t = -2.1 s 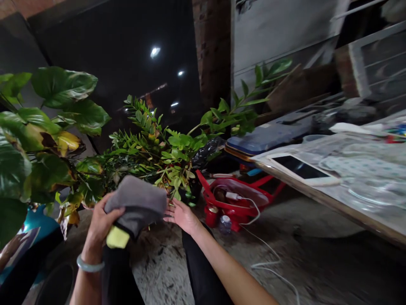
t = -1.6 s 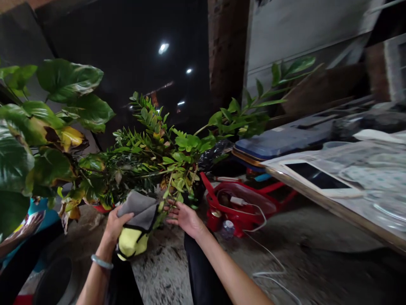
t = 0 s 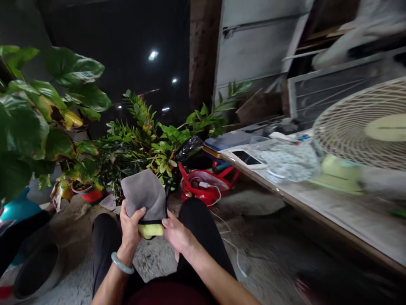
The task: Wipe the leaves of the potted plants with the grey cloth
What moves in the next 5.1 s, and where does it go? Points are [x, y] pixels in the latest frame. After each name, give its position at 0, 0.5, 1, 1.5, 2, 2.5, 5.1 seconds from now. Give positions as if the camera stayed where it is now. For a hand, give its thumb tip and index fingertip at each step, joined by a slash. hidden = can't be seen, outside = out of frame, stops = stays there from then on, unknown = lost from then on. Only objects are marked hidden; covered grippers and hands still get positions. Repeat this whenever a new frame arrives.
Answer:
grey and yellow cloth: [145, 202] [163, 207] [152, 213] [150, 220] [158, 226] [158, 225] [121, 200]
left hand: [145, 209]/[135, 200] [149, 205]/[146, 212] [146, 218]/[146, 218] [140, 218]/[151, 219] [144, 221]/[151, 221] [145, 220]/[152, 222] [101, 191]/[110, 186]
right hand: [162, 221]/[152, 210] [167, 210]/[170, 206] [159, 216]/[160, 211] [155, 221]/[156, 216] [163, 225]/[165, 220] [164, 230]/[164, 228] [119, 191]/[121, 188]

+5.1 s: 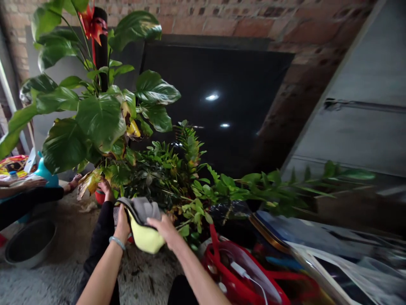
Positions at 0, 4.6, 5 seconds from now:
grey and yellow cloth: [143, 222] [165, 173] [164, 194]
left hand: [125, 199]/[134, 198] [138, 194]/[143, 195] [137, 197]/[143, 196]
right hand: [149, 213]/[152, 211] [168, 188]/[168, 190] [171, 200]/[171, 197]

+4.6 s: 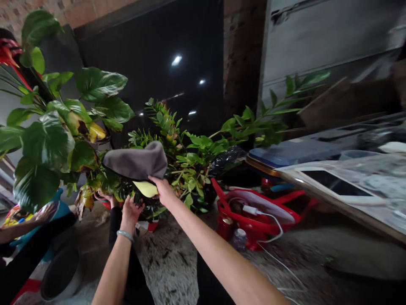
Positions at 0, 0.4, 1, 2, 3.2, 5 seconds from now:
grey and yellow cloth: [140, 166] [151, 184] [154, 212] [270, 199] [206, 186] hidden
left hand: [131, 195]/[136, 193] [132, 197]/[137, 194] [137, 212]/[139, 209] [178, 200]/[174, 195] [174, 215]/[174, 208] [177, 216]/[175, 204]
right hand: [147, 179]/[148, 181] [151, 189]/[154, 186] [157, 229]/[158, 219] [274, 198]/[263, 195] [210, 192]/[204, 196] unknown

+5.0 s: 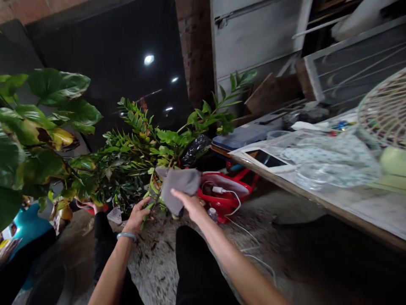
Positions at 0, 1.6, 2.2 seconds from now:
grey and yellow cloth: hidden [199, 234] [179, 254]
left hand: [152, 211]/[152, 200] [190, 230]/[192, 226] [166, 241]/[170, 235]

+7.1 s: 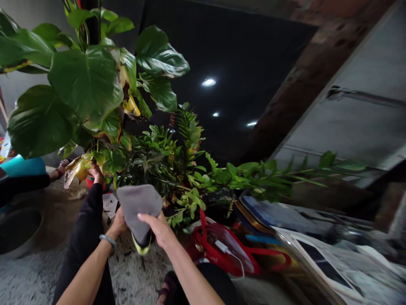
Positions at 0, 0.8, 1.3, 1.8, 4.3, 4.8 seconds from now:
grey and yellow cloth: [140, 212] [185, 181] [185, 256] [194, 264] hidden [250, 232]
right hand: [140, 210]/[143, 201] [173, 190]/[176, 185] [188, 246]/[186, 245] [201, 252]/[199, 250] unknown

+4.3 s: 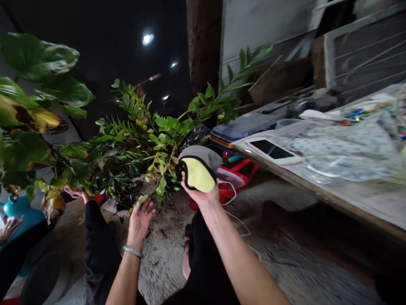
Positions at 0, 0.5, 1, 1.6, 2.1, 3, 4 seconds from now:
grey and yellow cloth: hidden [196, 171] [187, 170] [164, 243] [123, 231] [120, 158] [92, 176]
left hand: [139, 201]/[142, 197] [137, 201]/[141, 197] [134, 201]/[138, 198] [107, 201]/[108, 200] unknown

